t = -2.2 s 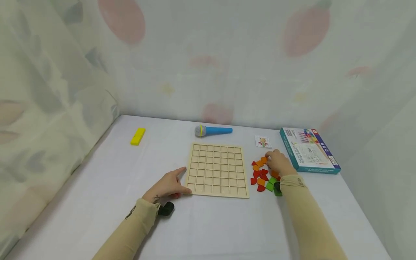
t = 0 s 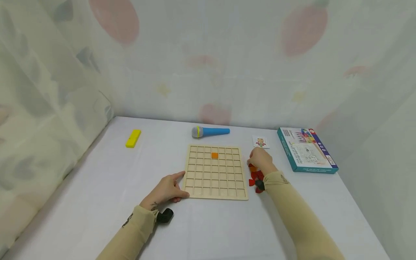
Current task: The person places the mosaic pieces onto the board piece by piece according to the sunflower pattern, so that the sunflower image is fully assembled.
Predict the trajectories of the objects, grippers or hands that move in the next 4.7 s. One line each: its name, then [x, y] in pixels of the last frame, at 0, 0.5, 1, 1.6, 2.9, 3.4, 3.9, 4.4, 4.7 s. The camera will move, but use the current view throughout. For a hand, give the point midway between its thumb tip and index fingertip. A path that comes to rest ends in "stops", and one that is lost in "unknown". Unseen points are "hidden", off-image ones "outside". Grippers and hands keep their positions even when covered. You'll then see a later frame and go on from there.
red triangle tile: [250, 165] [249, 165] [212, 152] [208, 155] stops
red triangle tile: [259, 174] [259, 174] [259, 174] [259, 174] [258, 174] [256, 172] [235, 152] [222, 155] hidden
right hand: [245, 161] [244, 164] [210, 152] [204, 155] [254, 173] [253, 173] [232, 152] [218, 154] unknown

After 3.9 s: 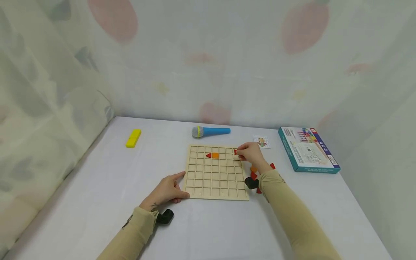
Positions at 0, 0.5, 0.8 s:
red triangle tile: [236, 152] [222, 155] hidden
right hand: [233, 152] [218, 154] unknown

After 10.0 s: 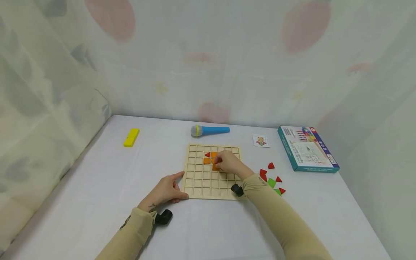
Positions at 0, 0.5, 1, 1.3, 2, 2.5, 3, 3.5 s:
red triangle tile: [278, 179] [278, 179] [278, 179] [278, 178] [277, 176] [231, 165] [222, 167] [223, 167]
right hand: [210, 166] [209, 167] [245, 161] [270, 176] [270, 178] [227, 165] [218, 167] [219, 168]

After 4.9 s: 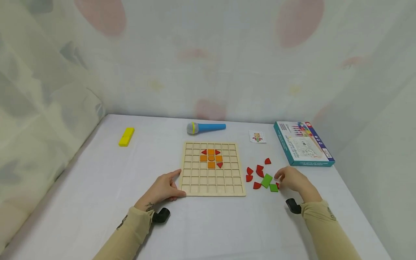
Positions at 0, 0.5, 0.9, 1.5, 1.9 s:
red triangle tile: [278, 186] [280, 185] [238, 156] [203, 163] [203, 165]
right hand: [273, 185] [276, 186] [233, 158] [199, 165] [198, 166]

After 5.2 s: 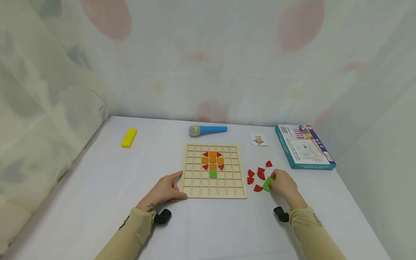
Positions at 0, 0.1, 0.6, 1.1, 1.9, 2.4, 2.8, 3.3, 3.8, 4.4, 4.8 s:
green square tile: [270, 181] [269, 180] [220, 181] [214, 182] stops
green square tile: [266, 186] [266, 186] [266, 186] [266, 186] [266, 186] [267, 187] [231, 184] [214, 190] stops
red quarter-circle tile: [251, 173] [251, 173] [251, 173] [251, 173] [251, 173] [251, 173] [251, 173] [251, 173] [250, 173] [249, 172] [237, 165]
right hand: [266, 184] [265, 181] [217, 178] [210, 181] [264, 190] [262, 190] [227, 182] [209, 188] [226, 175] [246, 176] [230, 166]

